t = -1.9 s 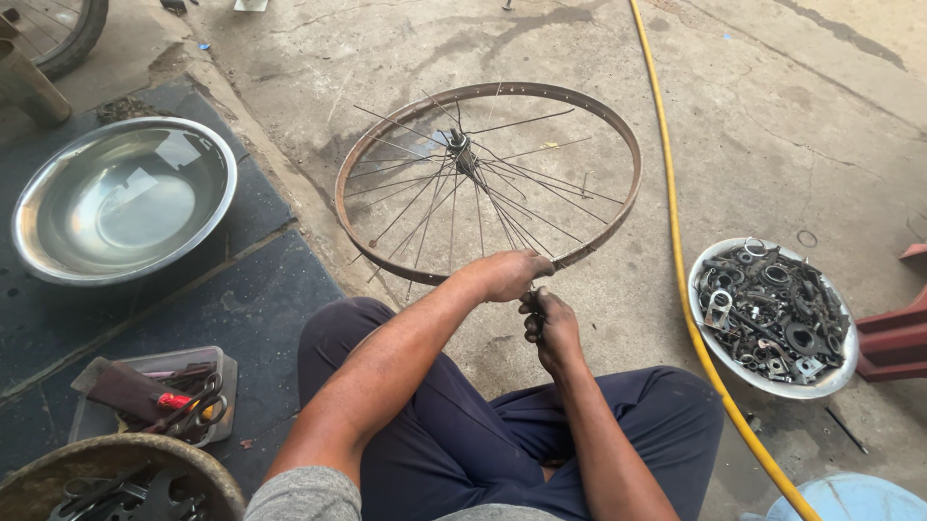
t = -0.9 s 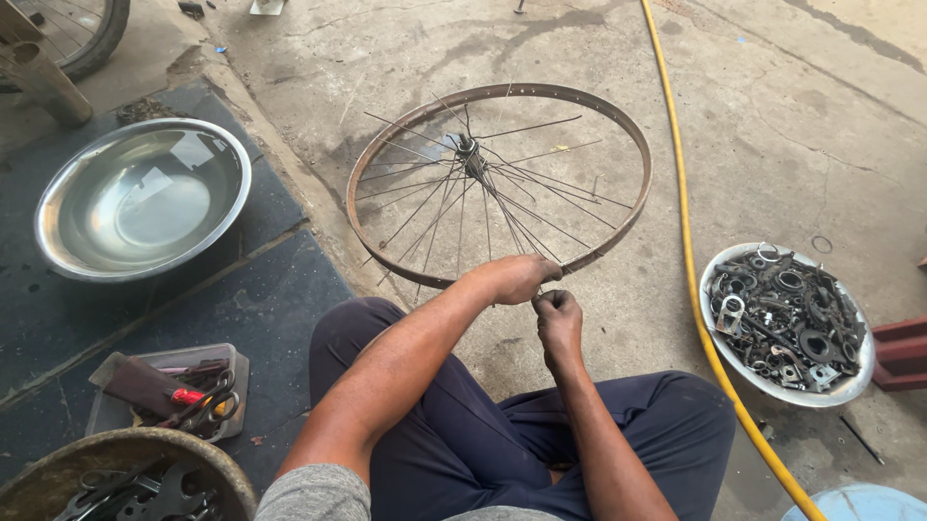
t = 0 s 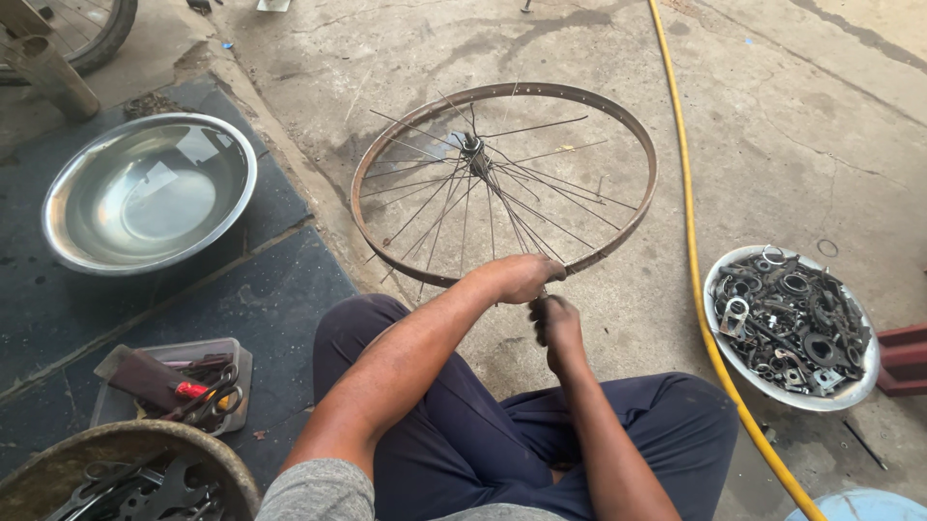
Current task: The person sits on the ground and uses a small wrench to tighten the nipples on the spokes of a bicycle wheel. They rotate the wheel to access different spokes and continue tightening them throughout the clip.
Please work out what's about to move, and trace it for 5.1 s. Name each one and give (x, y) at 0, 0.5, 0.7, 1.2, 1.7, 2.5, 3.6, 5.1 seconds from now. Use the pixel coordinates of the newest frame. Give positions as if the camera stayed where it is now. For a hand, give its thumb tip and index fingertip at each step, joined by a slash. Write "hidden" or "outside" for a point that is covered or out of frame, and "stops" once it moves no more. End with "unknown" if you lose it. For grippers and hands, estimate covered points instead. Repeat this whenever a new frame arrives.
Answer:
small round metal spoke wrench: (539, 304) (537, 303) (543, 314) (542, 324) (541, 315) (582, 332) (568, 304) (540, 317)
left hand: (538, 283)/(563, 272) (531, 288)/(557, 276) (536, 282)/(561, 275) (533, 286)/(560, 276) (533, 289)/(560, 277) (549, 310)/(558, 274) (535, 285)/(544, 276) (514, 287)/(523, 276)
right hand: (544, 299)/(532, 306) (537, 300)/(531, 305) (545, 298)/(534, 309) (544, 302)/(525, 313) (546, 300)/(529, 310) (580, 306)/(576, 300) (570, 306)/(571, 290) (550, 305)/(543, 305)

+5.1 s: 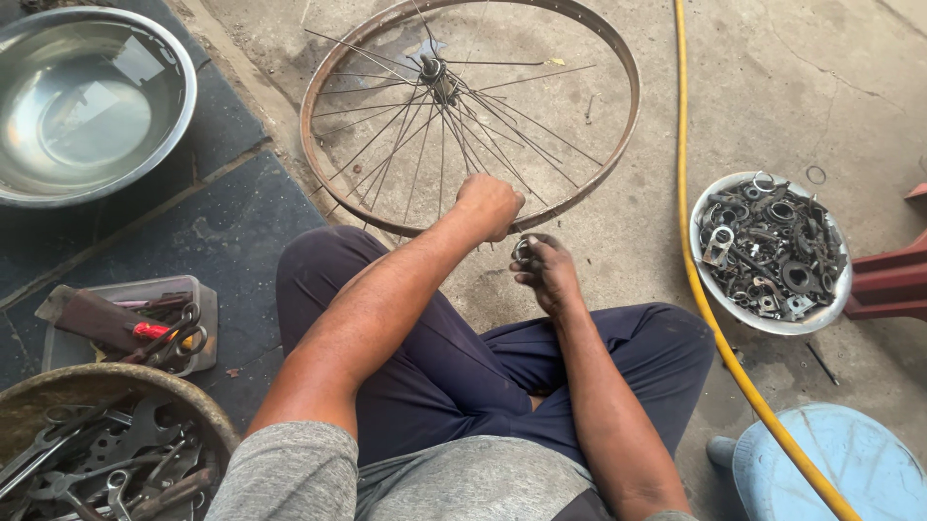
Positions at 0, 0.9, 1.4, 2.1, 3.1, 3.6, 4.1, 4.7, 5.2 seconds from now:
small round metal spoke wrench: (523, 250) (540, 229) (558, 246) (547, 227) stops
left hand: (496, 219)/(506, 207) (512, 193)/(526, 166) (519, 188)/(529, 188) (516, 193)/(525, 191) (512, 196)/(529, 196) stops
right hand: (534, 238)/(526, 238) (547, 204)/(534, 220) (576, 217)/(557, 234) (555, 223)/(555, 216) (546, 220)/(553, 207) (548, 221)/(553, 208) (550, 222)/(549, 213) (546, 224)/(546, 213) (552, 220)/(554, 211)

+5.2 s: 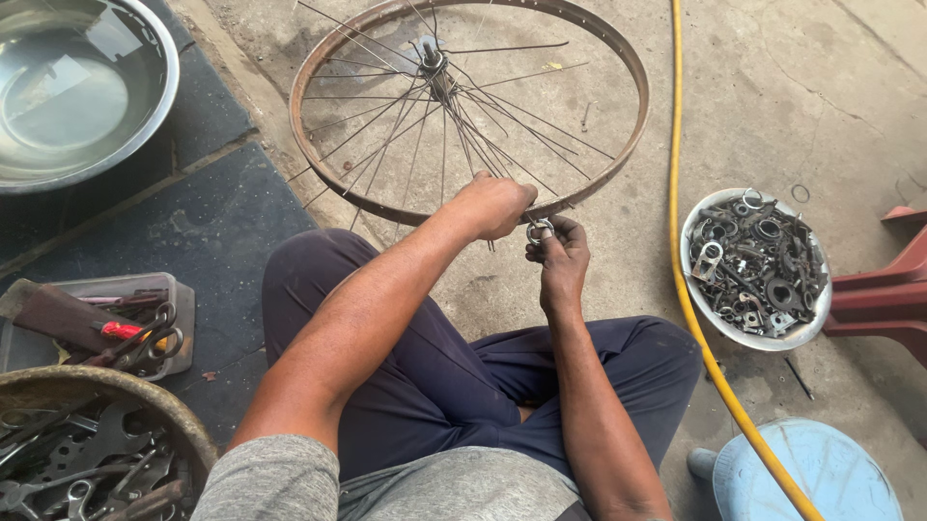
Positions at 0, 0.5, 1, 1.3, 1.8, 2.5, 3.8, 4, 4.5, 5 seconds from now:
rusty spoked bicycle wheel: (469, 107) (470, 109) (471, 109) (469, 109) (468, 108) (476, 110) (480, 122) (483, 123) (477, 120) (467, 119)

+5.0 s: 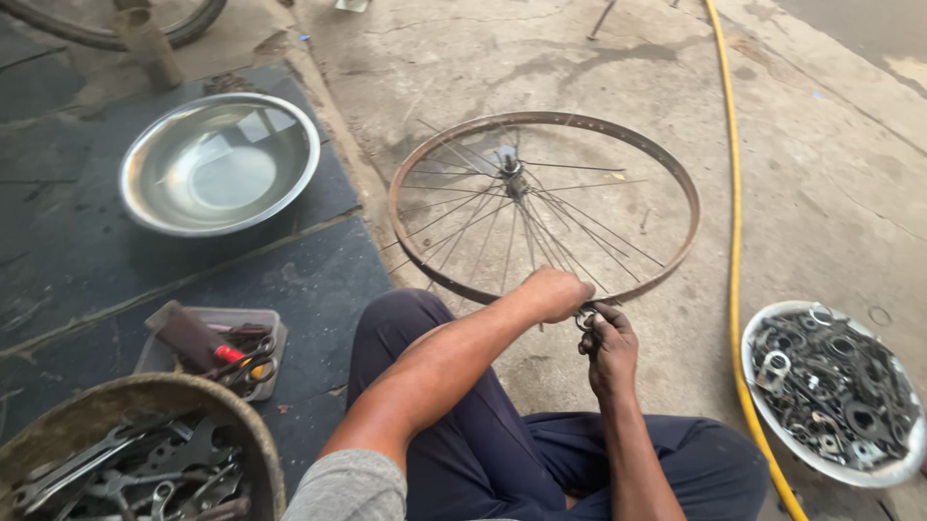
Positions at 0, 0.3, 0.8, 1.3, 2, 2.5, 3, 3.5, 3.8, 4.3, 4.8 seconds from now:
small round metal spoke wrench: (587, 317) (586, 319) (589, 313) (586, 316) (584, 308) (585, 311) (591, 310) (592, 309) (588, 311) (613, 323) (602, 320)
left hand: (576, 303)/(575, 298) (572, 299)/(574, 295) (573, 295)/(574, 292) (572, 291)/(574, 290) (571, 293)/(571, 290) (568, 289)/(573, 290) (567, 283)/(573, 285) (568, 285)/(575, 284) (565, 282)/(576, 283) stops
right hand: (597, 317)/(595, 306) (591, 316)/(590, 313) (593, 310)/(585, 308) (594, 312)/(583, 311) (589, 303)/(578, 306) (585, 310)/(579, 312) (592, 310)/(585, 312) (611, 311)/(597, 316) (606, 310)/(595, 318) (619, 318)/(613, 312) (616, 320)/(607, 314)

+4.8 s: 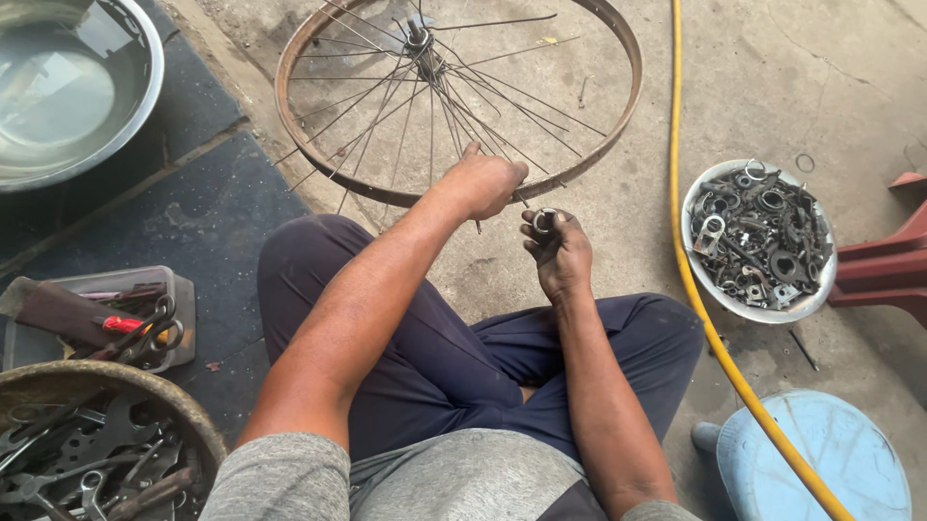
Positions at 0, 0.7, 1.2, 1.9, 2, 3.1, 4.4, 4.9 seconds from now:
small round metal spoke wrench: (545, 220) (532, 207) (527, 211) (525, 214) (525, 214) (532, 216) (524, 216) (534, 215)
right hand: (558, 218)/(549, 213) (538, 218)/(536, 209) (528, 218)/(526, 208) (529, 222)/(529, 215) (528, 223)/(527, 216) (542, 212)/(531, 210) (527, 219)/(527, 209) (541, 214)/(539, 205)

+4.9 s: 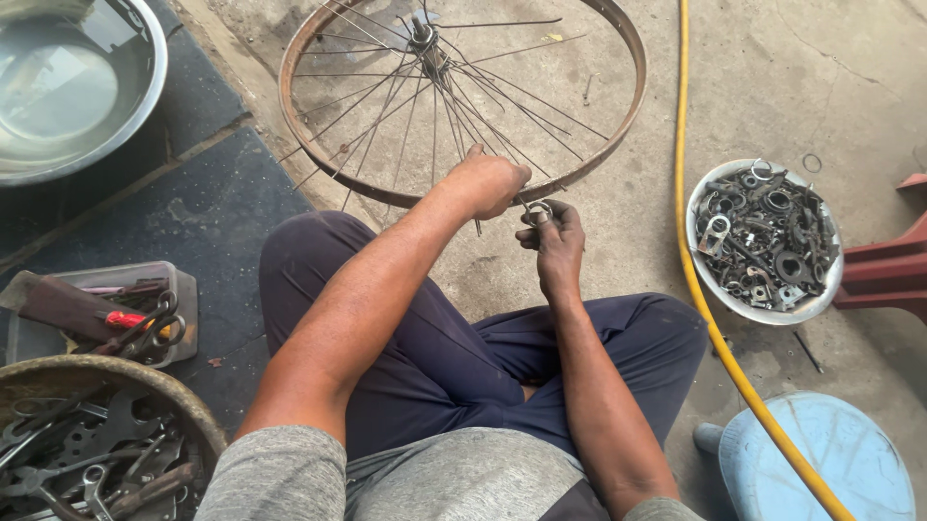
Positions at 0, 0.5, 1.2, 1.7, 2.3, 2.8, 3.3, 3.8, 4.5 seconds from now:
right hand: (544, 212)/(543, 203) (539, 210)/(537, 203) (538, 210)/(539, 201) (540, 209)/(531, 208) (525, 218)/(532, 206) stops

